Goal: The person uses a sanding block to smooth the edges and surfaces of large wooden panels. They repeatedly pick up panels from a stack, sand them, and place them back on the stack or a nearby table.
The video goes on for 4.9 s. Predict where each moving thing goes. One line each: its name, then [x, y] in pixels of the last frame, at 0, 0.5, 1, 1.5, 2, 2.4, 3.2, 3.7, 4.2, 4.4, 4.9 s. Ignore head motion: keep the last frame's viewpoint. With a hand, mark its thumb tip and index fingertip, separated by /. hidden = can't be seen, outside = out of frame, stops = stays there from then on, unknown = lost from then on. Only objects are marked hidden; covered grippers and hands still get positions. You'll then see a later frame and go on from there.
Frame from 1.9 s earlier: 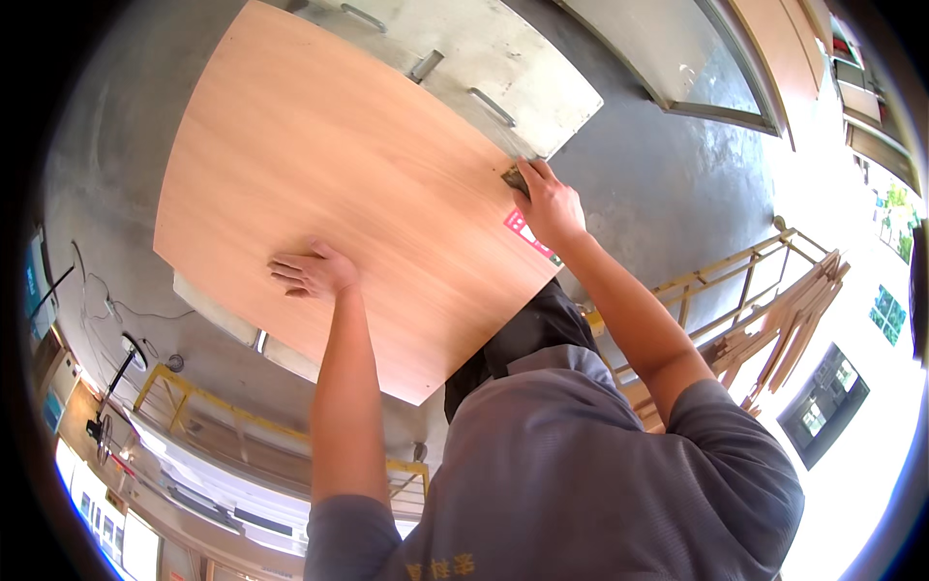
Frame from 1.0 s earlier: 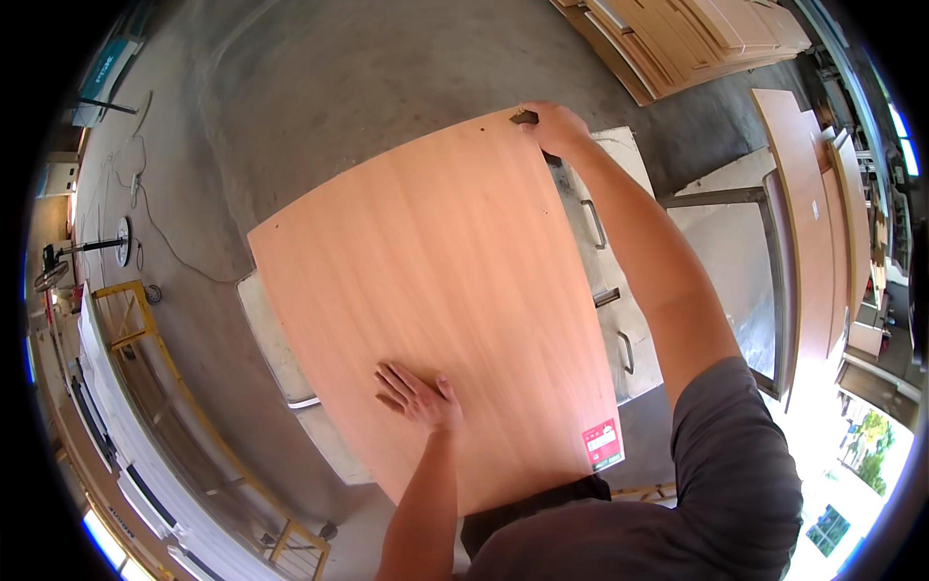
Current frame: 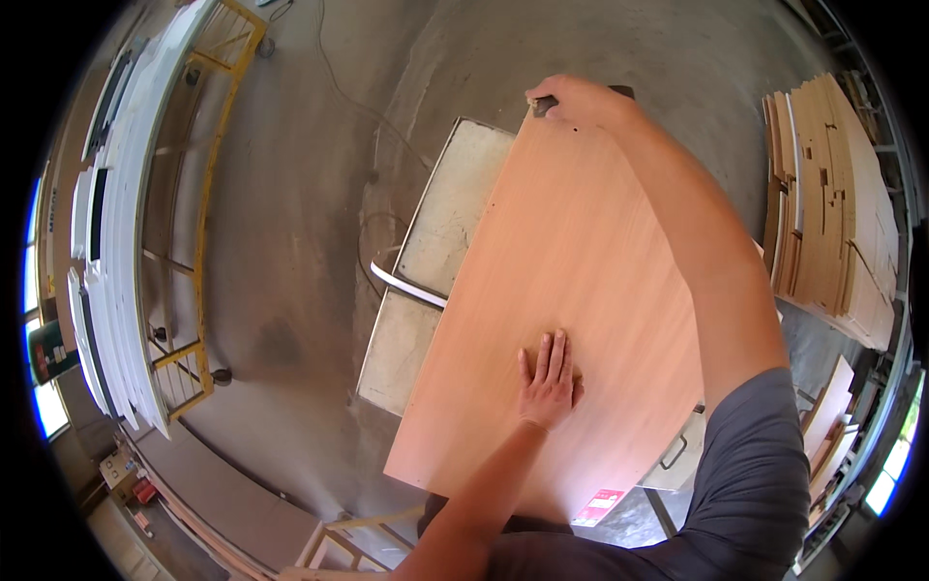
small dark sanding block (scraper): [546, 105] [494, 252] [410, 433] [593, 486] [585, 510] [508, 497] [609, 485] [601, 490] [556, 572] outside outside
wooden panel with red label: [559, 312] [559, 312] [559, 312] [559, 312] [559, 312] [559, 312] [569, 332] [577, 341] [584, 365] [584, 365] hidden
left hand: [579, 380]/[565, 340] [589, 372]/[581, 333] [556, 420]/[550, 393] [463, 471]/[484, 473] [449, 470]/[455, 465] [351, 440]/[370, 435] [430, 417]/[400, 397] [425, 420]/[398, 397] [568, 568]/[560, 565] [578, 573]/[572, 569] outside/[624, 578]
right hand: [557, 115]/[535, 96] [505, 252]/[474, 251] [396, 466]/[378, 456] [601, 491]/[589, 473] [592, 517]/[580, 504] [524, 504]/[505, 492] [603, 484]/[619, 480] [589, 492]/[599, 489] [541, 577]/[560, 576] outside outside

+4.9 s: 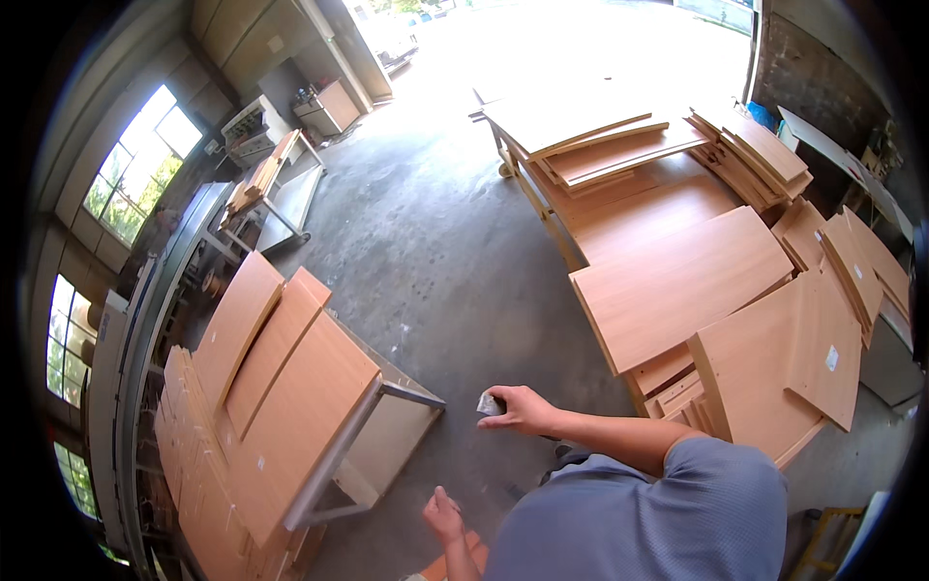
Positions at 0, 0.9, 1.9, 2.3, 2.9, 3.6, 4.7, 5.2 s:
small dark sanding block (scraper): [491, 404] [477, 208] [477, 111] [496, 122] [470, 125] [474, 122] [616, 106] [624, 103]
wooden panel with white label: [573, 113] [573, 113] [539, 86] [546, 107] [539, 113] [547, 113] stops
left hand: [435, 488]/[453, 507] [377, 223]/[376, 242] [490, 108]/[501, 99] [472, 83]/[472, 87] [478, 80]/[479, 86] [523, 80]/[530, 73] stops
right hand: [480, 425]/[487, 402] [478, 194]/[470, 218] [470, 111]/[484, 110] [491, 121]/[504, 124] [467, 123]/[475, 127] [471, 119]/[479, 124] [610, 104]/[618, 110] [617, 102]/[626, 106]

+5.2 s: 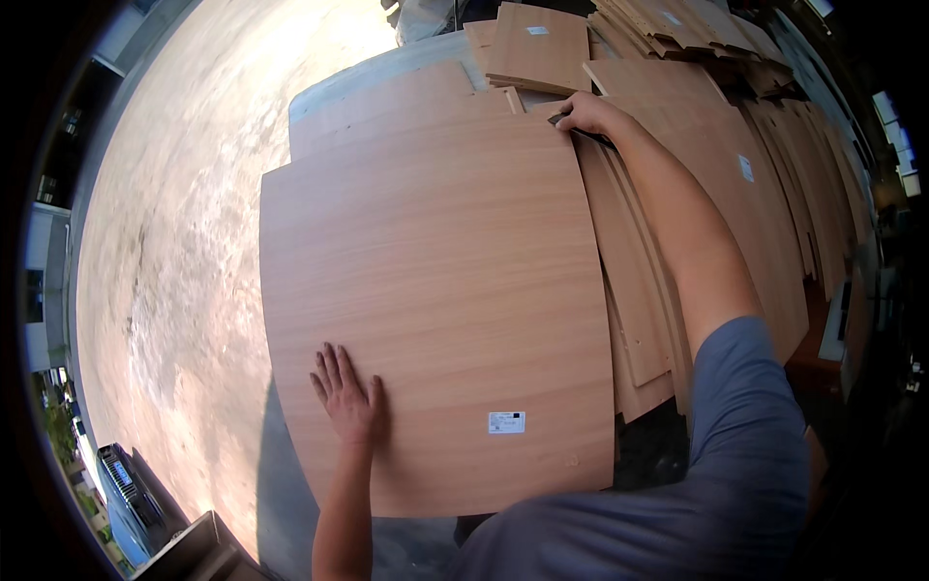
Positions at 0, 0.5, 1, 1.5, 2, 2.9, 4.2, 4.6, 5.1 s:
small dark sanding block (scraper): [560, 119] [543, 115] [402, 124] [306, 146] [292, 145] [289, 148] [293, 324] [296, 348] [343, 478]
left hand: [375, 378]/[336, 348] [380, 375]/[338, 344] [392, 374]/[351, 343] [406, 385]/[380, 348] [407, 388]/[384, 353] [405, 391]/[384, 358] [394, 369]/[370, 339] [445, 411]/[415, 375] [465, 417]/[437, 385]
right hand: [562, 132]/[561, 119] [548, 129]/[537, 109] [409, 133]/[397, 122] [309, 155]/[302, 144] [300, 148]/[284, 150] [297, 150]/[281, 152] [301, 322]/[281, 328] [304, 347]/[286, 353] [343, 472]/[340, 476]

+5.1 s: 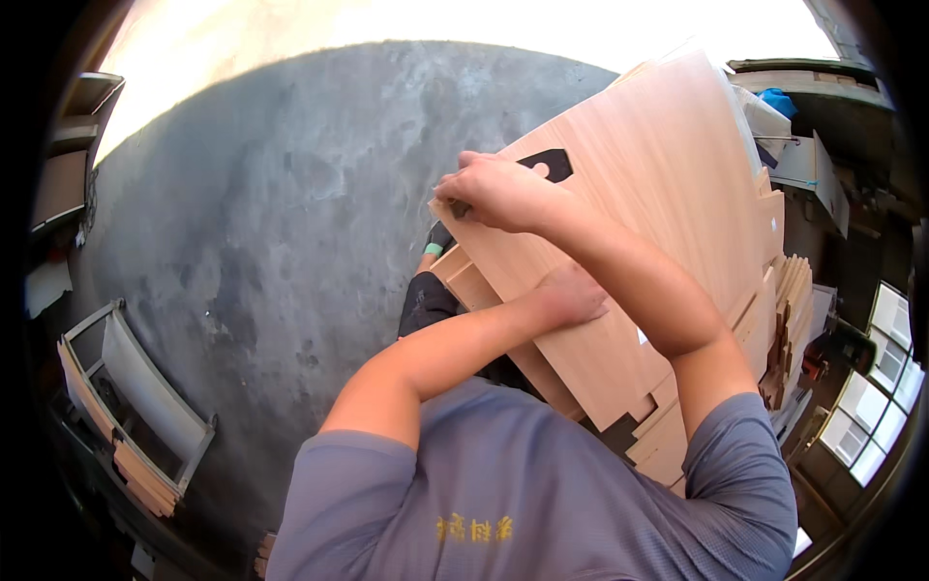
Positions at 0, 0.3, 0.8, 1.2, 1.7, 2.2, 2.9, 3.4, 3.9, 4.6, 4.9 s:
small dark sanding block (scraper): [464, 208] [476, 266] [632, 402] [608, 410] [593, 407] [556, 353] [503, 252] [460, 170] [563, 139] [700, 96] [696, 151]
left hand: [609, 304]/[627, 269] [515, 220]/[516, 170] [456, 222]/[452, 218] [480, 251]/[479, 236] [489, 257]/[482, 243] [483, 250]/[478, 246] [485, 123]/[483, 143] [493, 106]/[479, 149] [486, 132]/[482, 154] outside/[561, 13] [655, 42]/[659, 49]
right hand: [480, 206]/[463, 202] [495, 289]/[476, 251] [632, 423]/[638, 398] [615, 427]/[605, 408] [604, 420]/[593, 401] [572, 371]/[556, 346] [513, 284]/[504, 235] [447, 208]/[472, 163] [560, 155]/[577, 147] [697, 104]/[698, 105] [687, 146]/[693, 159]

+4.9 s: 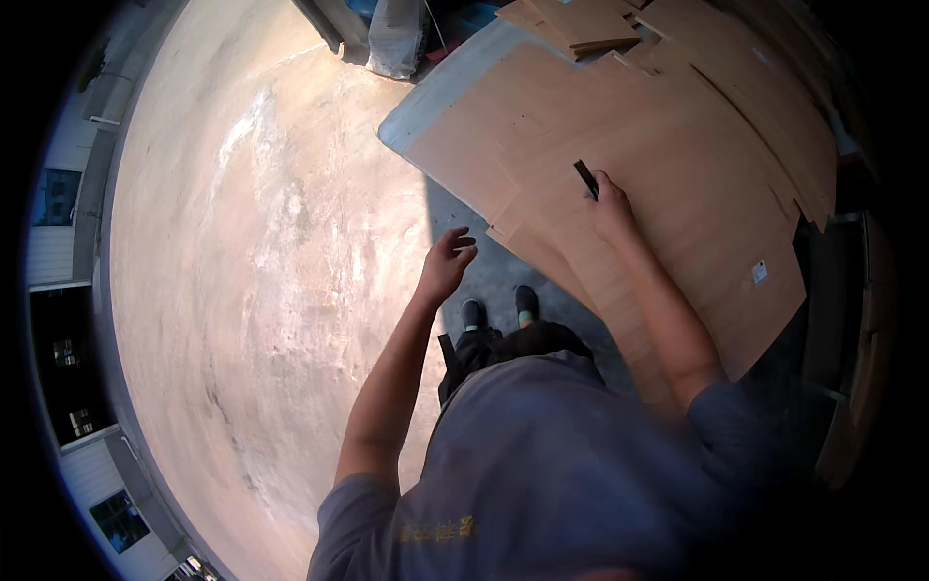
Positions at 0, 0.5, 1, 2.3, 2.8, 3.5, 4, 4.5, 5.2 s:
small dark sanding block (scraper): [586, 179] [686, 411] [630, 431] [566, 483] [624, 465] [660, 433] [675, 419] [771, 266] [761, 215]
wooden panel with white label: [668, 218] [683, 223] [632, 246] [746, 282] [697, 288] [621, 236] stops
left hand: [474, 246]/[468, 228] [515, 162]/[508, 170] [538, 313]/[550, 310] [889, 323]/[885, 304] [644, 406]/[714, 416] [631, 233]/[648, 198] [653, 205]/[667, 173] [651, 211]/[665, 180] [658, 217]/[673, 185]
right hand: [589, 196]/[595, 181] [682, 404]/[700, 407] [617, 429]/[643, 414] [564, 479]/[564, 478] [625, 460]/[632, 454] [651, 434]/[671, 436] [669, 420]/[684, 418] [768, 269]/[769, 269] [760, 227]/[758, 203]

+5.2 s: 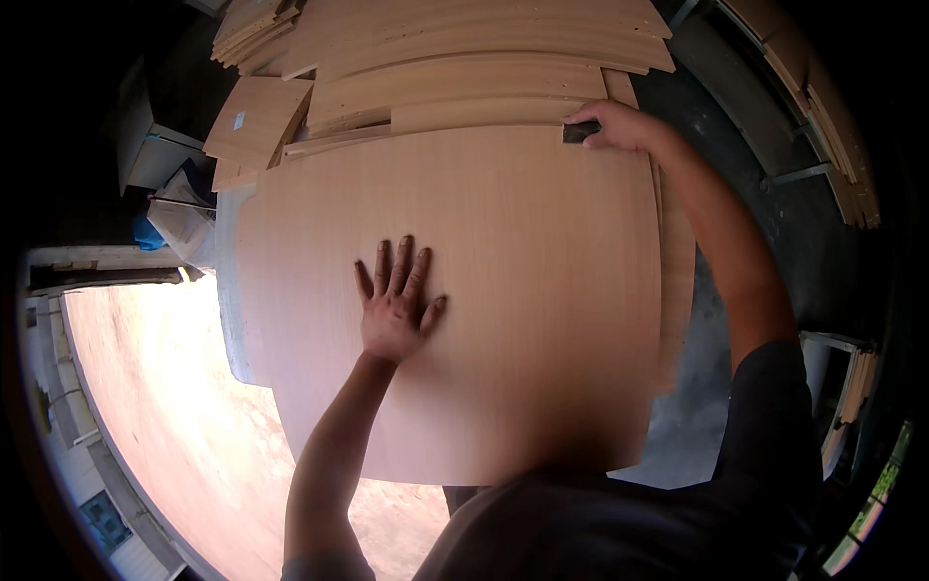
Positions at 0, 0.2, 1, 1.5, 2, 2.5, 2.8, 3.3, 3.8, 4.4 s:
small dark sanding block (scraper): [579, 132] [498, 127] [293, 151] [286, 174] [292, 347] [292, 444] [469, 372] [648, 422] [638, 432] [485, 446]
left hand: [441, 297]/[426, 249] [455, 296]/[435, 247] [480, 297]/[462, 247] [483, 302]/[467, 251] [499, 270]/[483, 230] [429, 381]/[413, 345] [298, 459]/[312, 443] [528, 453]/[534, 448] [478, 460]/[471, 435] [429, 456]/[424, 426]
right hand: [589, 148]/[565, 121] [510, 140]/[485, 120] [301, 156]/[283, 152] [296, 172]/[278, 183] [293, 339]/[288, 346] [302, 445]/[286, 437] [493, 372]/[449, 366] [672, 425]/[641, 429] [662, 431]/[631, 435] [512, 449]/[474, 445]

